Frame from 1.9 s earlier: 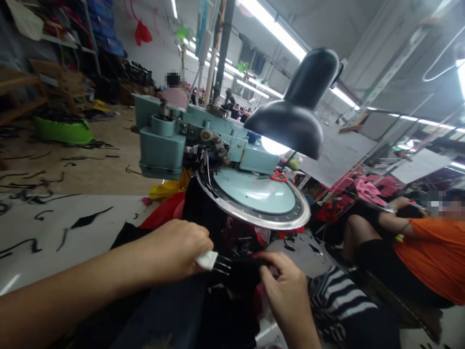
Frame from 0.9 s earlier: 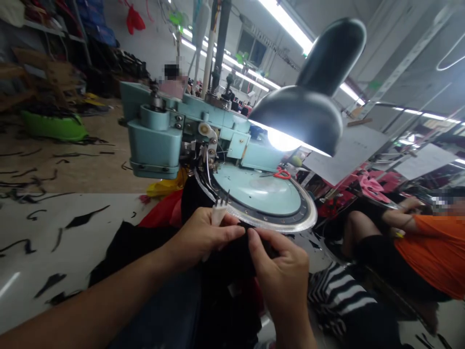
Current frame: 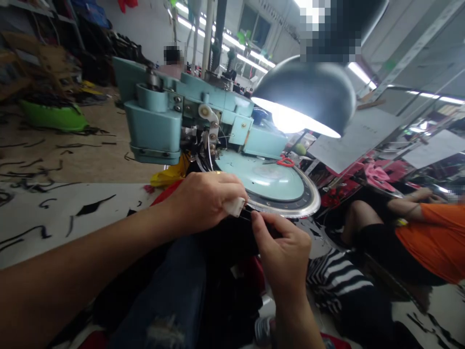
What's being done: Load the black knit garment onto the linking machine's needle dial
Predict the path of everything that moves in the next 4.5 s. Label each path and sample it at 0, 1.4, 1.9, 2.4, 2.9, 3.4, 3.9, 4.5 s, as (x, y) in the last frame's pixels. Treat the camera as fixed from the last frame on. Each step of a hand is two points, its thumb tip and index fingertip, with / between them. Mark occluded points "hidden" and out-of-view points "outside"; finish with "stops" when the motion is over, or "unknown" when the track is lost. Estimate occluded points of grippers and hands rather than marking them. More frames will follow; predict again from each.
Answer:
black knit garment: (230, 247) (225, 246) (224, 242) (224, 236) (222, 241) (223, 251) stops
white-handled pronged transfer tool: (237, 207) (231, 219) (233, 215) (240, 199) (246, 183) (213, 206) (217, 203) (222, 205)
right hand: (256, 215)/(252, 215) (259, 218)/(257, 218) (259, 217)/(258, 218) (271, 225)/(271, 226) (254, 222)/(254, 219) (255, 219)/(254, 219) (248, 219)/(249, 215) (249, 207)/(251, 215)

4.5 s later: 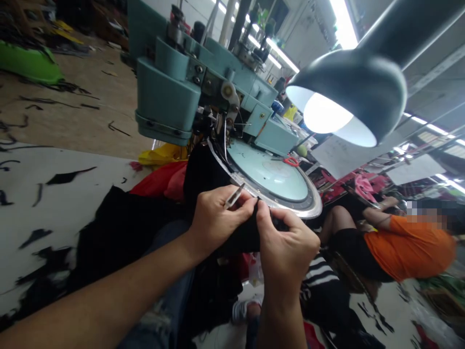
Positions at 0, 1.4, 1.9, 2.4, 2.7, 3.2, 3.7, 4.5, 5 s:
black knit garment: (231, 244) (226, 240) (234, 238) (235, 227) (237, 229) (243, 232) (247, 234) (253, 237) (244, 222)
white-handled pronged transfer tool: (234, 198) (248, 215) (252, 207) (261, 182) (268, 190) (277, 196) (281, 196) (278, 199) (293, 183)
left hand: (253, 201)/(251, 203) (255, 198)/(260, 202) (253, 194)/(256, 198) (262, 189)/(254, 193) (262, 191)/(257, 198) (264, 193)/(260, 200) (268, 193)/(263, 200) (267, 193)/(260, 198) (286, 207)/(272, 198)
right hand: (264, 204)/(264, 211) (267, 211)/(268, 214) (282, 233)/(275, 226) (282, 220)/(278, 216) (286, 219)/(283, 217) (292, 221)/(288, 220) (296, 222)/(293, 222) (289, 225)/(289, 216) (286, 241)/(282, 252)

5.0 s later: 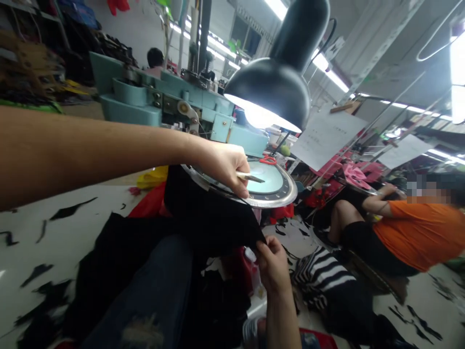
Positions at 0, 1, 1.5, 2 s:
black knit garment: (214, 221) (224, 223) (232, 219) (243, 221)
white-handled pronged transfer tool: (248, 176) (257, 178) (262, 179) (272, 184)
right hand: (262, 236)/(263, 248) (269, 237)/(268, 249) (278, 211)/(276, 207) (289, 223)/(281, 222)

